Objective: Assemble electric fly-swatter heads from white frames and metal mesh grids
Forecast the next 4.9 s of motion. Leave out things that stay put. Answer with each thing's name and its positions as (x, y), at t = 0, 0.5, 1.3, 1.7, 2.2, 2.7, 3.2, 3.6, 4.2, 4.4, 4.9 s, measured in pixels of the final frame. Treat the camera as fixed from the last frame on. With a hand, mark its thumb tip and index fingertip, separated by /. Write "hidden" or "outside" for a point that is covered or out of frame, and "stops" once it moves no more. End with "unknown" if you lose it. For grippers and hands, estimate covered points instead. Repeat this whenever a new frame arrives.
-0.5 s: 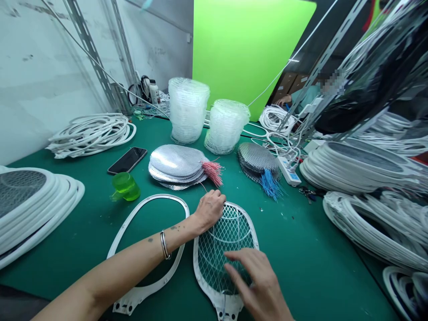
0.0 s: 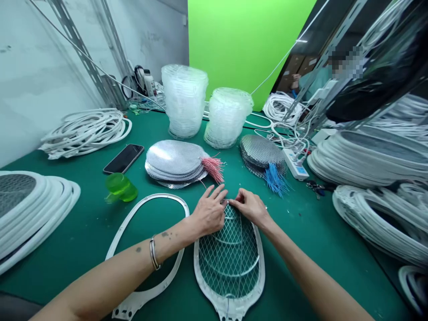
white swatter frame with mesh: (229, 251) (229, 255) (229, 255) (229, 255) (229, 253) (228, 249) (253, 283) (309, 300) (299, 268) stops
empty white swatter frame: (148, 247) (148, 247) (148, 247) (148, 247) (148, 247) (148, 247) (148, 247) (146, 249) (184, 237) (187, 234) (197, 227)
metal mesh grid with blue wire: hidden hidden hidden hidden hidden hidden hidden hidden (260, 148) (260, 148) (277, 142)
left hand: (224, 212)/(228, 204) (219, 285)/(221, 278) (211, 305)/(222, 302) (205, 313)/(225, 310) (199, 301)/(227, 310) (206, 313)/(226, 310) (229, 282)/(233, 244) (192, 262)/(203, 221) (214, 263)/(222, 225) (231, 230)/(231, 230) (267, 139)/(269, 140)
right hand: (231, 200)/(238, 203) (256, 304)/(251, 294) outside outside (231, 301)/(247, 317) (232, 298)/(246, 309) (261, 319)/(272, 272) (315, 265)/(310, 249) (274, 159)/(277, 161) (277, 151)/(276, 153) (289, 152)/(282, 158)

